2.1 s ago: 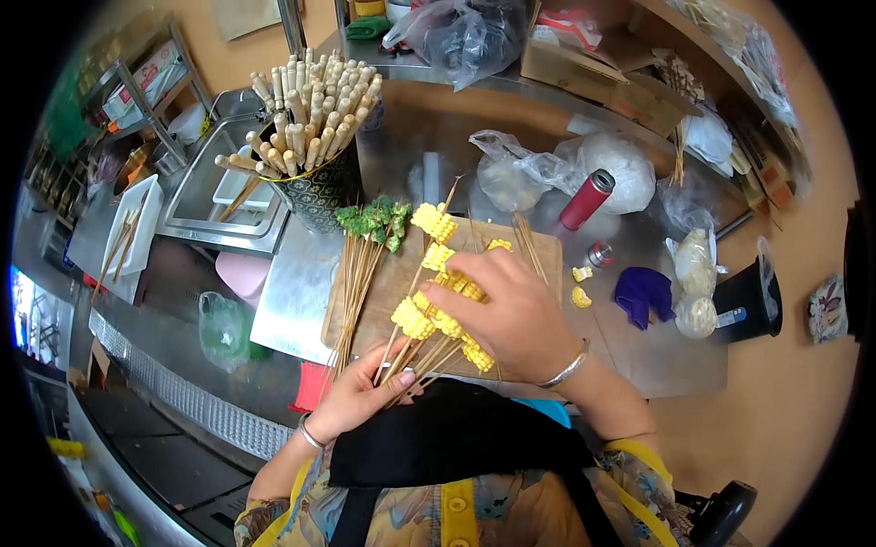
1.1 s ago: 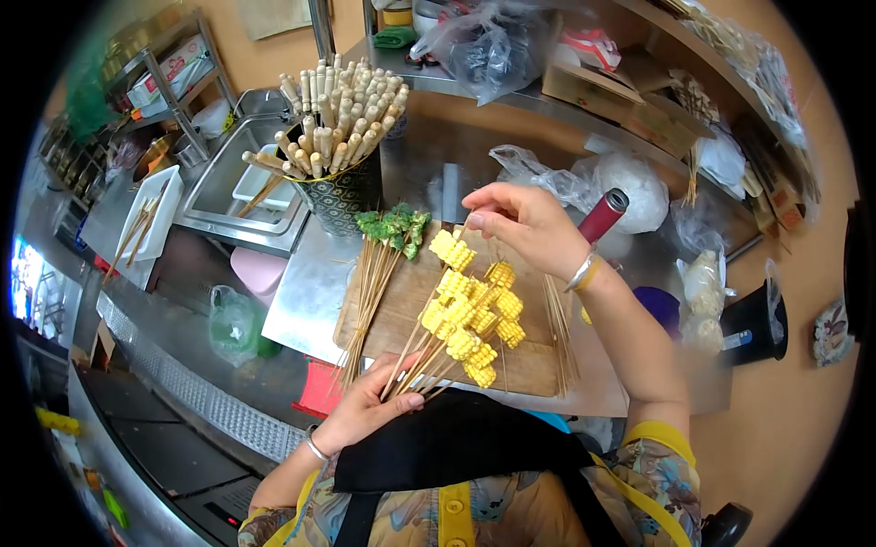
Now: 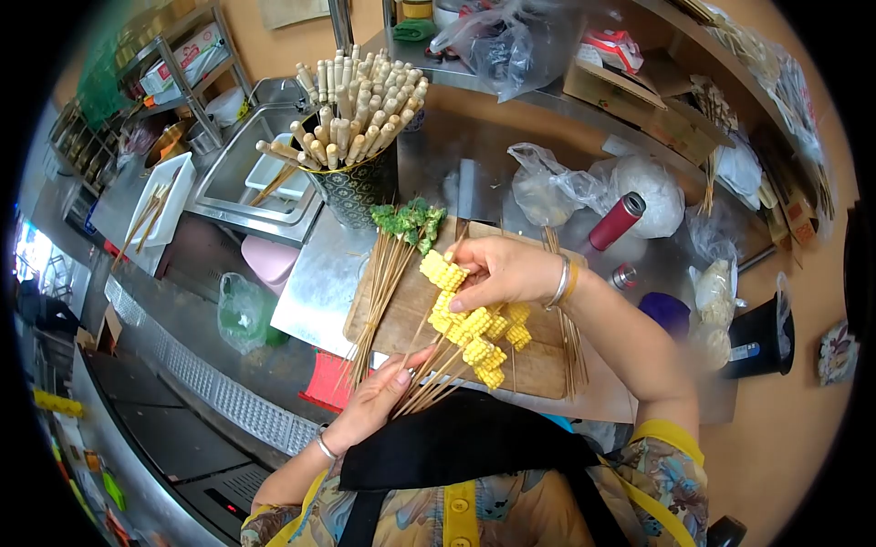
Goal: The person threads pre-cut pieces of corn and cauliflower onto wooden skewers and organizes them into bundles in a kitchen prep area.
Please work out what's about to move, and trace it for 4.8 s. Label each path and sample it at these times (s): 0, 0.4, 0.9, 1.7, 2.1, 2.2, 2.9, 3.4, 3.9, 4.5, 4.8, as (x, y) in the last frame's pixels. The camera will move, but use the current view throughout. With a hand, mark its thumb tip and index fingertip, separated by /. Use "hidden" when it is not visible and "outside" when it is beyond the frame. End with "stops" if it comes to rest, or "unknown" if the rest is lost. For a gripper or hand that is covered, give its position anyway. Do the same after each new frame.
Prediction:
bundle of corn skewers: (458, 325) (459, 327) (458, 324) (472, 317) (462, 295) (454, 288) (476, 311) (471, 316) (479, 322) (449, 271) (445, 267)
piece of corn: (490, 373) (492, 373) (486, 376) (468, 379) (467, 352) (462, 341) (477, 384) (476, 374) (487, 372) (481, 313) (484, 312)
left hand: (409, 373)/(431, 354) (403, 368)/(429, 355) (406, 372)/(423, 347) (441, 402)/(438, 341) (447, 376)/(438, 336) (442, 365)/(432, 320) (442, 398)/(435, 348) (444, 380)/(440, 354) (453, 396)/(451, 364) (449, 339)/(438, 308) (441, 331)/(431, 303)
right hand: (453, 307)/(440, 280) (461, 322)/(438, 277) (461, 294)/(453, 273) (533, 229)/(490, 239) (548, 254)/(524, 245) (544, 259)/(522, 253) (550, 303)/(525, 264) (537, 299)/(521, 283) (541, 291)/(527, 274) (461, 330)/(458, 330) (465, 324)/(463, 331)

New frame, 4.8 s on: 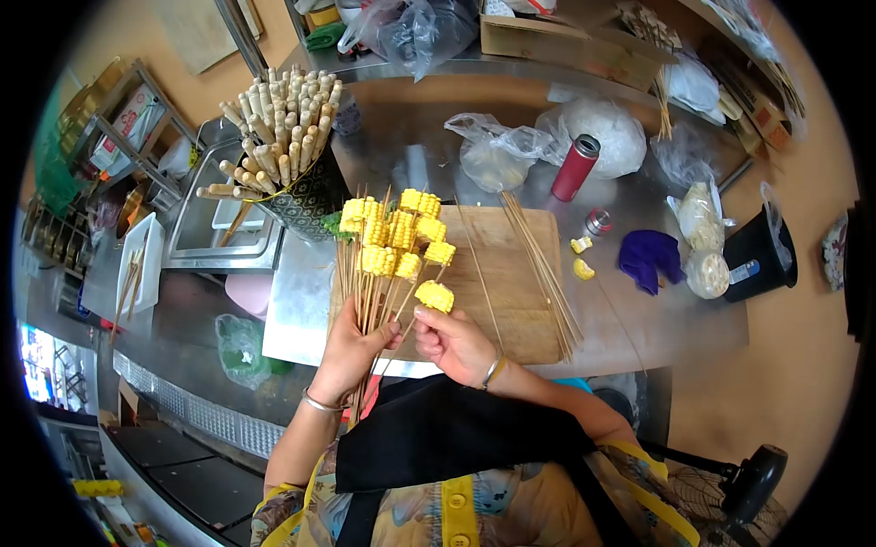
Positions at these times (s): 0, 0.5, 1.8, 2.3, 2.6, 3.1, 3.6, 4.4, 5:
bundle of corn skewers: (387, 260) (389, 256) (461, 275) (425, 243) (412, 236) (365, 265) (337, 271) (184, 420) outside
piece of corn: (435, 295) (451, 265) (515, 286) (587, 264) (579, 277) (579, 277) (579, 277) hidden hidden
single wooden skewer: (400, 342) (412, 321) (473, 333) (451, 272) (441, 270) (611, 206) (512, 235) hidden hidden
left hand: (398, 324)/(384, 299) (398, 327)/(390, 307) (445, 353)/(434, 327) (418, 319)/(408, 296) (416, 308)/(403, 286) (372, 331)/(359, 304) (358, 334)/(344, 317) (261, 445)/(224, 412) outside
right hand: (420, 311)/(420, 319) (437, 282)/(439, 285) (533, 290)/(517, 297) (585, 274)/(593, 278) (479, 286)/(472, 288) (611, 195)/(596, 211) (485, 241)/(508, 222) (244, 341)/(229, 318) outside

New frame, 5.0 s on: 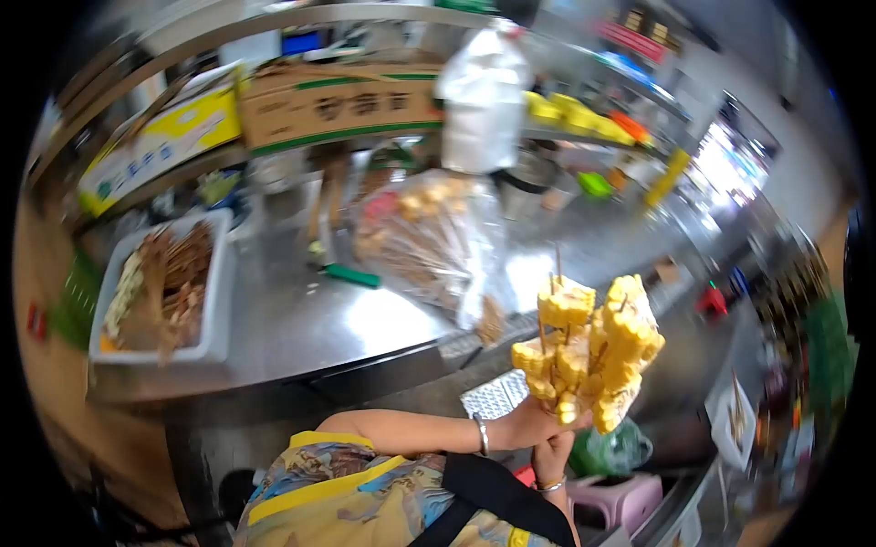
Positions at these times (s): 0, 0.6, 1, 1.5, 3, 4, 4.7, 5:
bundle of corn skewers: (578, 372) (355, 274) (279, 238) (279, 229) (283, 234) (283, 234) hidden hidden
bundle of cauliflower skewers: hidden (136, 307) (136, 307) (136, 307) (103, 249) (549, 315) (632, 523) outside
left hand: (578, 424)/(581, 401) (366, 346)/(364, 343) (228, 371)/(228, 365) (133, 345)/(126, 340) (136, 271)/(129, 260) (503, 354)/(518, 322) (593, 527)/(613, 506) outside/(629, 544)
right hand: (536, 425)/(533, 427) (398, 341)/(402, 350) (303, 272)/(308, 280) (290, 259)/(300, 256) (177, 316)/(164, 286) (526, 353)/(519, 347) (602, 536)/(606, 531) outside

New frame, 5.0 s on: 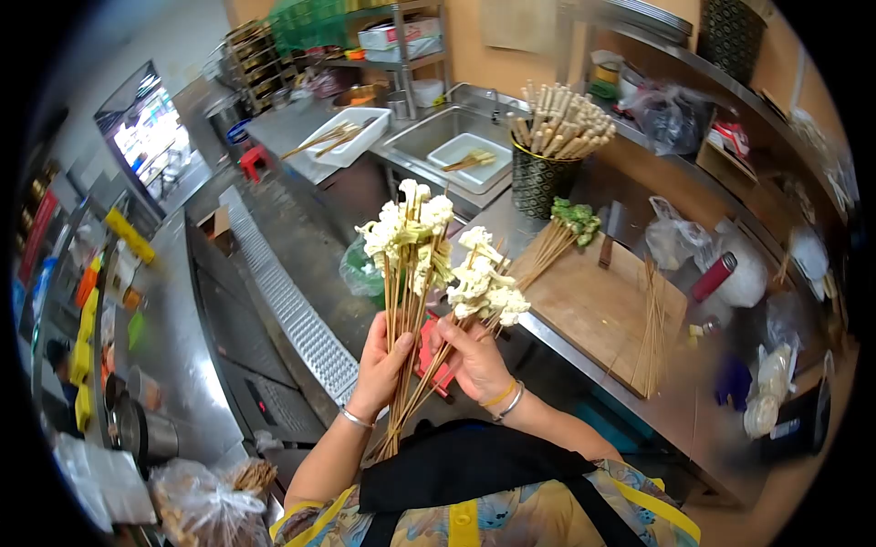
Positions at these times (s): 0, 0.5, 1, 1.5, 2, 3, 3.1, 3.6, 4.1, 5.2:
bundle of cauliflower skewers: (424, 290) (486, 241) (472, 232) (476, 234) (474, 234) (476, 240) (478, 239) (476, 238) (470, 236) (490, 244)
left hand: (409, 333)/(406, 317) (466, 292)/(458, 267) (452, 282)/(454, 276) (455, 294)/(459, 277) (457, 295)/(464, 275) (457, 296)/(469, 282) (463, 299)/(470, 279) (459, 300)/(468, 280) (455, 297)/(463, 279) (473, 312)/(480, 288)
right hand: (445, 325)/(439, 329) (482, 274)/(484, 268) (477, 273)/(471, 271) (481, 282)/(475, 278) (483, 279)/(480, 284) (487, 296)/(478, 294) (491, 292)/(480, 293) (505, 291)/(494, 284) (499, 306)/(487, 289) (486, 294)/(487, 288)

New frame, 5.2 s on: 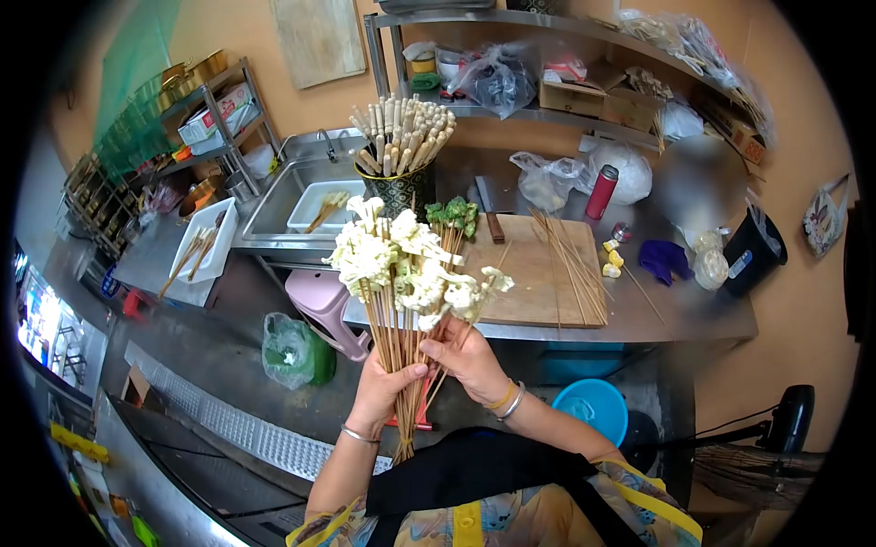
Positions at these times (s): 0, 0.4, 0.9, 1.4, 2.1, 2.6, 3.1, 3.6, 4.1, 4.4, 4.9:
bundle of cauliflower skewers: (402, 294) (411, 290) (413, 286) (415, 280) (408, 279) (394, 289) (398, 288) (396, 291) (382, 265) (372, 273) (386, 273)
left hand: (425, 364)/(416, 338) (414, 350)/(411, 339) (417, 342)/(417, 333) (426, 349)/(418, 347) (418, 338)/(415, 330) (394, 338)/(393, 318) (405, 346)/(405, 338) (412, 369)/(414, 361) (425, 341)/(405, 313) (399, 345)/(388, 318) (404, 341)/(403, 323)
right hand: (428, 343)/(425, 335) (441, 336)/(433, 326) (448, 301)/(447, 316) (432, 301)/(433, 293) (428, 308)/(425, 299) (436, 308)/(430, 315) (426, 315)/(422, 308) (425, 319)/(417, 311) (396, 314)/(407, 290) (406, 304)/(408, 302) (412, 312)/(411, 309)

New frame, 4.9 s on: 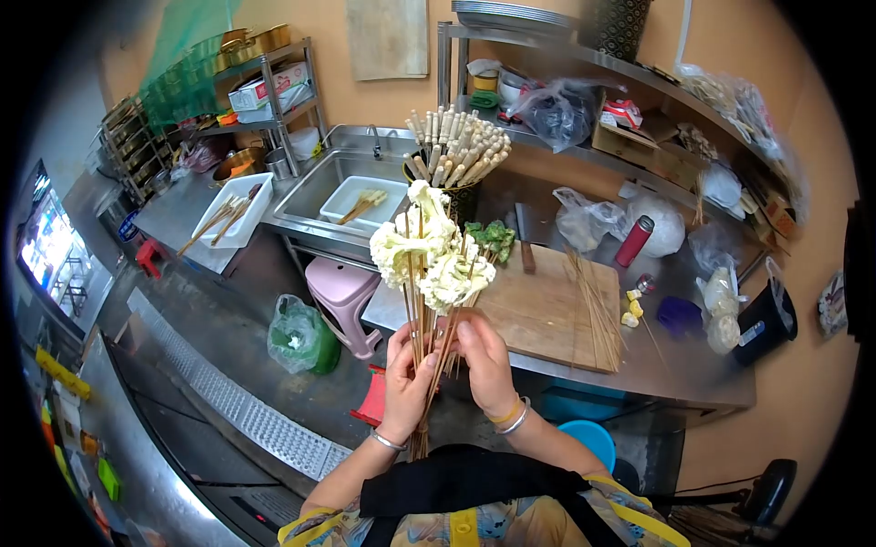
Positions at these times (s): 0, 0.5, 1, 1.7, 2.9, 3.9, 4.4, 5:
bundle of cauliflower skewers: (430, 287) (424, 295) (422, 303) (432, 298) (498, 306) (482, 282) (502, 244) (513, 223)
cauliflower floret: hidden hidden hidden hidden (568, 331) (583, 273) (577, 207) hidden
left hand: (433, 357)/(435, 338) (420, 361)/(413, 329) (430, 376)/(417, 326) (456, 382)/(426, 325) (506, 400)/(488, 340) (488, 350)/(468, 307) (518, 301)/(491, 272) (534, 270)/(503, 247)
right hand: (450, 331)/(448, 327) (462, 335)/(451, 330) (453, 336)/(460, 337) (479, 339)/(482, 329) (594, 331)/(624, 306) (594, 268)/(596, 270) (577, 212)/(574, 204) (582, 213)/(579, 202)

